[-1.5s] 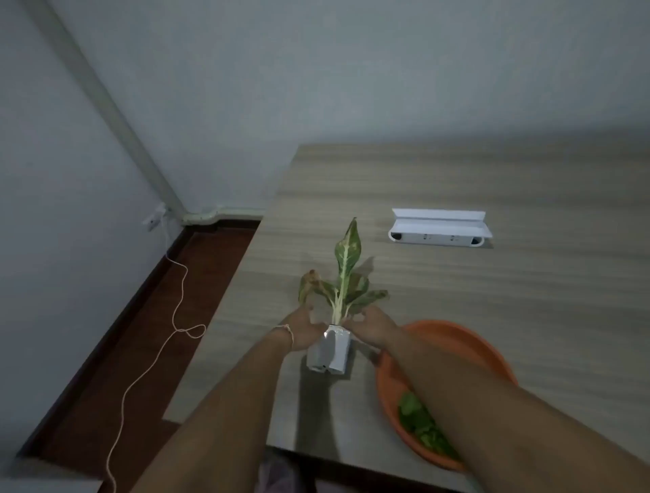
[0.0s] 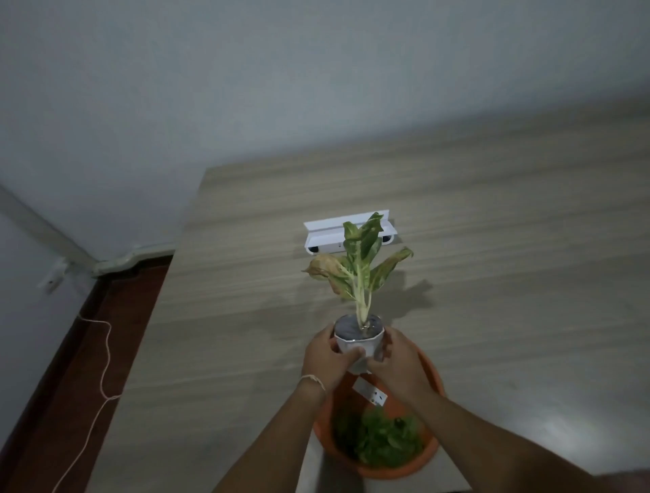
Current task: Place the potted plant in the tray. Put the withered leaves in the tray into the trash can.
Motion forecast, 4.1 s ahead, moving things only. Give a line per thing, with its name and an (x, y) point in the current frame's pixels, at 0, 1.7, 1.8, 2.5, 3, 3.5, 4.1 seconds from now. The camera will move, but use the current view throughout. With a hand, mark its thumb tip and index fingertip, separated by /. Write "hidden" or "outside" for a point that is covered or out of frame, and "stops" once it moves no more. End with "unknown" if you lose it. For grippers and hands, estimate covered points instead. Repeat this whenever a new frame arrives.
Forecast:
variegated plant in white pot: (361, 300) (366, 314) stops
bunch of green leaves: hidden hidden hidden (366, 420) (366, 420) (366, 399) (346, 388)
left hand: (361, 353)/(351, 329) (357, 390)/(352, 355) (356, 413)/(354, 386) (342, 426)/(346, 403) (343, 421)/(350, 416) (346, 404)/(346, 400) (324, 401)/(323, 399)

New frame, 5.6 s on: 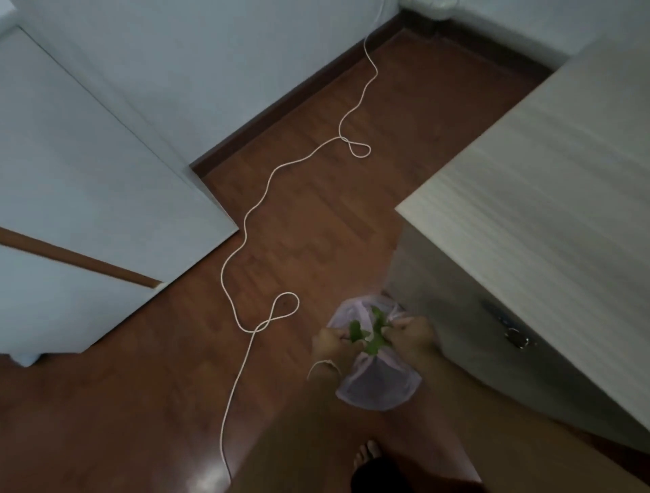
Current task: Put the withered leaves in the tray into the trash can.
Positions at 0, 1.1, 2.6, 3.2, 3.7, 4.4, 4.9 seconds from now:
bunch of green leaves: (369, 332) (381, 350) (376, 352) (381, 361) (381, 361) hidden hidden
left hand: (366, 342)/(355, 350) (358, 351)/(357, 363) (355, 366)/(357, 371) (367, 376)/(368, 368) outside/(644, 347) outside outside
right hand: (381, 332)/(388, 342) (403, 348)/(401, 350) (400, 354)/(398, 354) (416, 364)/(412, 358) outside outside outside

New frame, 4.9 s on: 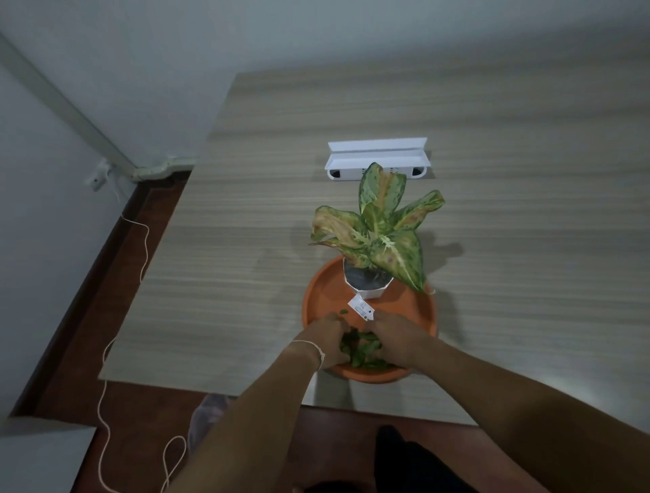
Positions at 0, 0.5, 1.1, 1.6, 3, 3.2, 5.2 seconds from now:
bunch of green leaves: (363, 348) (365, 349) (363, 333) (316, 329) (187, 443) (193, 437) (201, 436)
left hand: (347, 357)/(345, 332) (345, 346)/(349, 347) (343, 333)/(340, 329) (292, 340)/(290, 334) (170, 450)/(169, 451) (177, 448)/(179, 451) (178, 446)/(182, 453)
right hand: (375, 352)/(367, 334) (380, 341)/(369, 339) (378, 323)/(378, 317) (334, 322)/(338, 317) (194, 428)/(204, 426) (198, 423)/(202, 429) (204, 426)/(203, 418)

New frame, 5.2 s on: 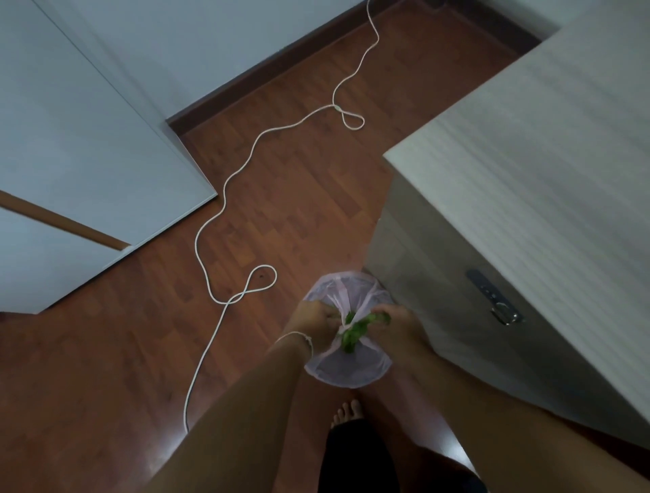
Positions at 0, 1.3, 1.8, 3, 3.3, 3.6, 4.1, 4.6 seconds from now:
bunch of green leaves: (357, 329) hidden hidden hidden hidden hidden (509, 484) hidden
bunch of green leaves: outside outside outside outside outside outside (571, 355) (336, 330)
right hand: (373, 325)/(370, 311) outside outside outside outside outside outside (355, 316)/(357, 326)

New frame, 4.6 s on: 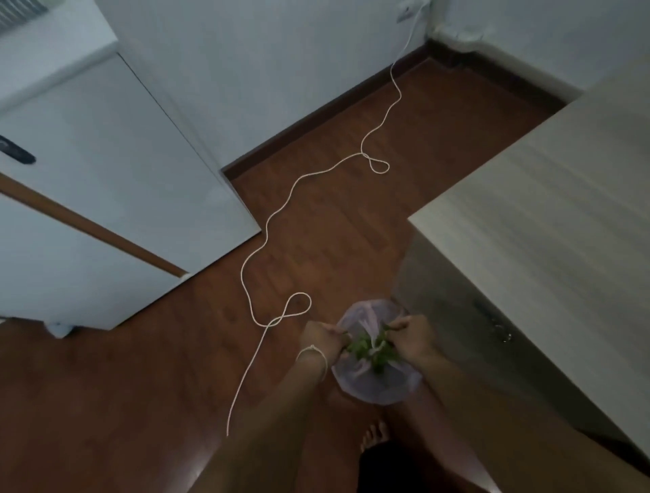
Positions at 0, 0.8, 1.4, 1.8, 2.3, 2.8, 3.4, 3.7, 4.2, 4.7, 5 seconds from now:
bunch of green leaves: (370, 348) (376, 353) (385, 357) stops
left hand: (350, 340)/(346, 337) (357, 354)/(355, 361) (378, 339)/(384, 344) (486, 307)/(499, 306) outside outside outside outside outside outside (499, 376)/(504, 371)
right hand: (385, 335)/(388, 343) (397, 347)/(397, 351) (425, 364)/(421, 354) (613, 394)/(585, 364) outside outside outside outside outside outside outside

